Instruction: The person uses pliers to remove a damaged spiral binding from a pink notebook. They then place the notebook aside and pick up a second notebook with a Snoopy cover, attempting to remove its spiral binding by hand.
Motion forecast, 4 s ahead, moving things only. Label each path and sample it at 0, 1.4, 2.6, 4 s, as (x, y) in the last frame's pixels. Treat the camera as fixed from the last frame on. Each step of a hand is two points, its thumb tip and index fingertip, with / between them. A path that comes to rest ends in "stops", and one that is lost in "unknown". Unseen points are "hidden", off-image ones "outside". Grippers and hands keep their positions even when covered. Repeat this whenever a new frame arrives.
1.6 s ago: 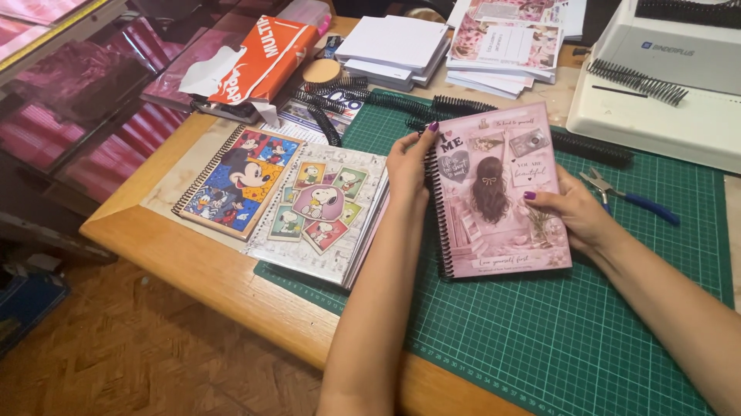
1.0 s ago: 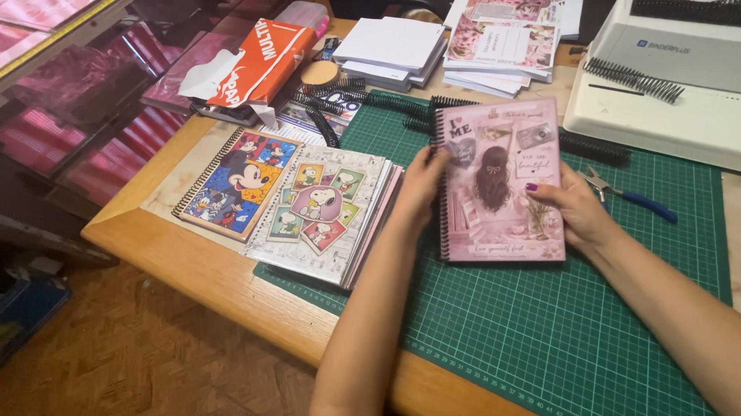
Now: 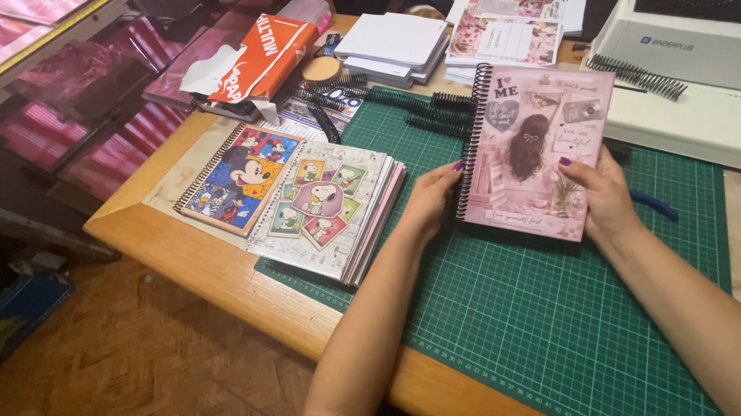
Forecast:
pink spiral notebook with long-haired girl cover: (535, 153) (522, 161) (415, 158) (217, 176)
left hand: (459, 171)/(469, 164) (486, 182)/(491, 184) (400, 198)/(389, 184) (195, 198)/(178, 200)
right hand: (562, 168)/(570, 135) (552, 174)/(555, 142) (448, 197)/(449, 152) (269, 143)/(268, 124)

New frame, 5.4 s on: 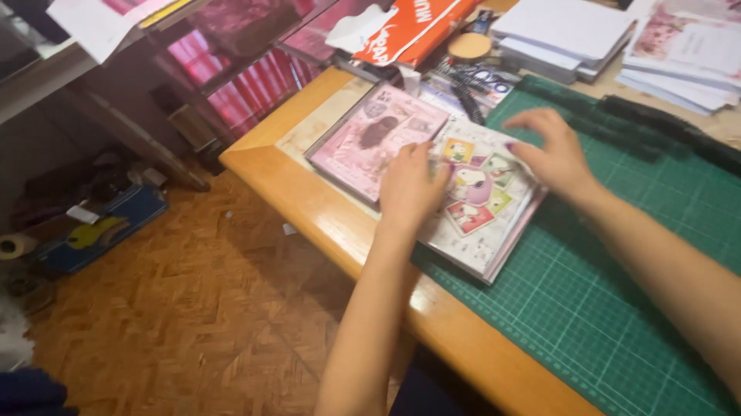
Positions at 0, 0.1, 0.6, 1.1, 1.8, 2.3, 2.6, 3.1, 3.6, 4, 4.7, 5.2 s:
Snoopy cover notebook: (472, 194) (472, 194) (475, 192) (469, 191) (474, 186) (639, 123) outside (734, 195) (730, 201) (719, 178) outside (725, 176)
left hand: (447, 167)/(431, 146) (447, 163)/(426, 146) (448, 159)/(422, 140) (441, 152)/(417, 137) (441, 161)/(433, 144) (562, 159)/(534, 149) (612, 161)/(597, 134) (656, 177)/(612, 140) (624, 197)/(604, 163) (609, 195)/(601, 163) (664, 203)/(652, 168) (642, 214)/(638, 190)
right hand: (511, 147)/(508, 123) (533, 162)/(532, 134) (546, 182)/(548, 153) (525, 191)/(533, 171) (522, 186)/(538, 151) (677, 152)/(687, 124) outside outside (702, 196)/(726, 128) outside/(735, 144) (727, 201)/(734, 154) (708, 208)/(711, 175)

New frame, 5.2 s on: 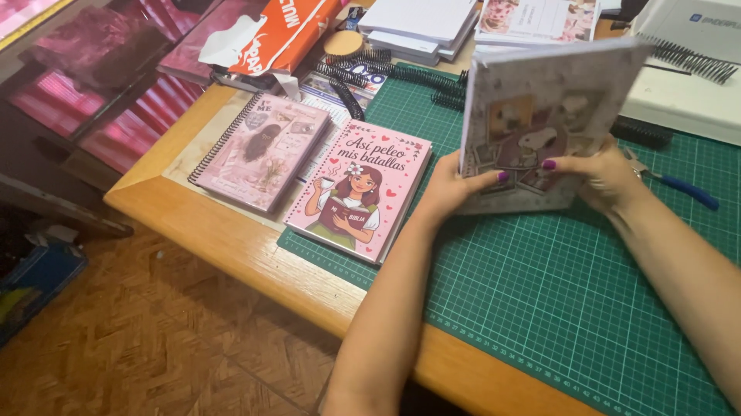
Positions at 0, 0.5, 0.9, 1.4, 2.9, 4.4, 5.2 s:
Snoopy cover notebook: (544, 133) (527, 134) (491, 122) (484, 114) (466, 146) (494, 131) (546, 146)
left hand: (502, 177)/(499, 156) (506, 176)/(501, 156) (489, 160)/(478, 143) (485, 145)/(469, 142) (410, 138)/(446, 121) (434, 141)/(410, 139) (492, 154)/(453, 139)
right hand: (546, 162)/(545, 133) (544, 160)/(540, 139) (552, 156)/(538, 120) (530, 154)/(532, 133) (494, 199)/(484, 190) (607, 142)/(608, 120) (593, 154)/(601, 126)

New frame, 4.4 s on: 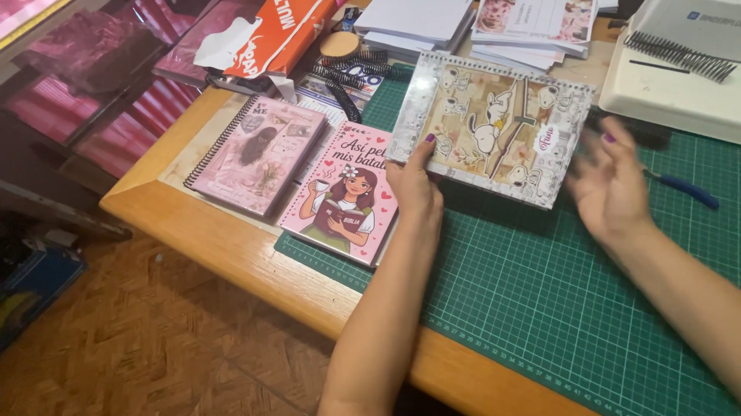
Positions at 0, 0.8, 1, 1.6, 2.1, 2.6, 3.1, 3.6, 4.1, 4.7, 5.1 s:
Snoopy cover notebook: (491, 129) (543, 144) (543, 145) (559, 135) (568, 130) (559, 132) (551, 136) (576, 124) (531, 122) (492, 124) (519, 131)
left hand: (431, 140)/(407, 138) (489, 152)/(449, 138) (484, 153)/(459, 136) (474, 152)/(473, 129) (465, 149)/(471, 130) (494, 148)/(467, 108) (603, 223)/(592, 151) (518, 157)/(480, 112) (461, 132)/(490, 113) (460, 144)/(441, 125) (483, 150)/(473, 127)
right hand: (604, 139)/(605, 117) (590, 152)/(599, 123) (590, 156)/(591, 125) (613, 146)/(609, 121) (626, 141)/(630, 125) (611, 141)/(632, 113) (601, 148)/(601, 116) (624, 134)/(633, 104) (580, 168)/(578, 157) (578, 157)/(554, 146) (564, 155)/(561, 132)

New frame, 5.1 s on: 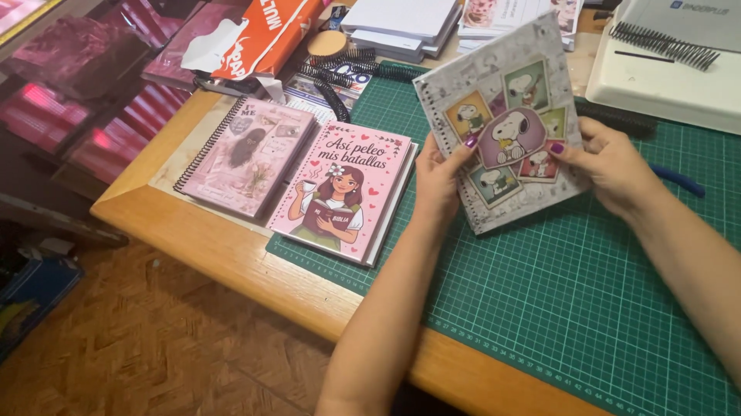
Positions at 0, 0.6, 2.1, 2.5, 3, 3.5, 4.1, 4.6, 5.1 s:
Snoopy cover notebook: (507, 127) (512, 136) (523, 210) (528, 197) (490, 164) (458, 168) (452, 165) (432, 124) (426, 95)
black spiral binding coil: hidden hidden hidden hidden hidden (531, 88) (528, 24) (597, 127) (548, 148)
left hand: (471, 146)/(461, 124) (481, 144)/(476, 128) (524, 222)/(510, 216) (471, 177)/(414, 135) (497, 196)/(492, 184) (469, 193)/(464, 182) (466, 188)/(459, 181) (457, 159)/(438, 146) (456, 131)/(436, 115)
right hand: (552, 150)/(548, 127) (552, 155)/(543, 135) (551, 188)/(557, 187) (569, 181)/(566, 168) (527, 147)/(528, 136) (494, 96)/(500, 83) outside (615, 74)/(571, 67) (530, 162)/(530, 142)

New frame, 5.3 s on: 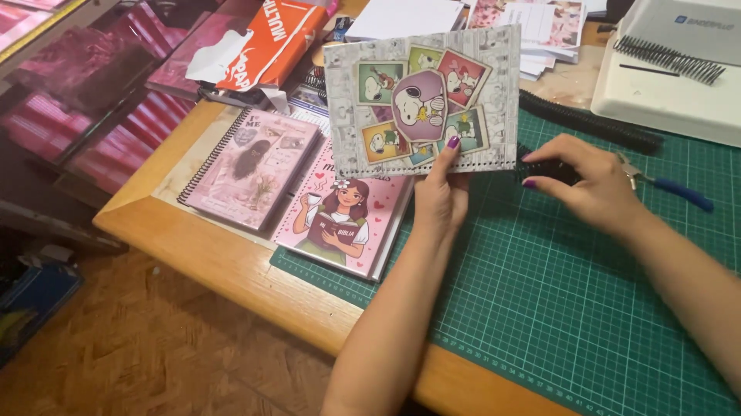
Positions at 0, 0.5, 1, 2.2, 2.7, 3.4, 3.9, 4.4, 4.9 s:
Snoopy cover notebook: (423, 103) (430, 108) (436, 116) (438, 114) (441, 115) (436, 115) (439, 115) (443, 117) (449, 116)
black spiral binding coil: (549, 170) (540, 179) (547, 180) (535, 191) (538, 193) (545, 180) (544, 178) (546, 183) (547, 186)
left hand: (455, 148)/(455, 141) (458, 156)/(462, 147) (462, 159)/(473, 149) (464, 160)/(469, 150) (466, 161)/(469, 154) (464, 160)/(469, 151) (464, 161)/(470, 154) (467, 161)/(470, 155) (471, 161)/(475, 156)
right hand: (530, 185)/(526, 162) (514, 194)/(515, 169) (521, 173)/(512, 161) (526, 173)/(510, 176) (537, 167)/(520, 199) (519, 185)/(513, 168) (517, 188)/(516, 167) (518, 198)/(518, 166) (518, 203)/(514, 161)

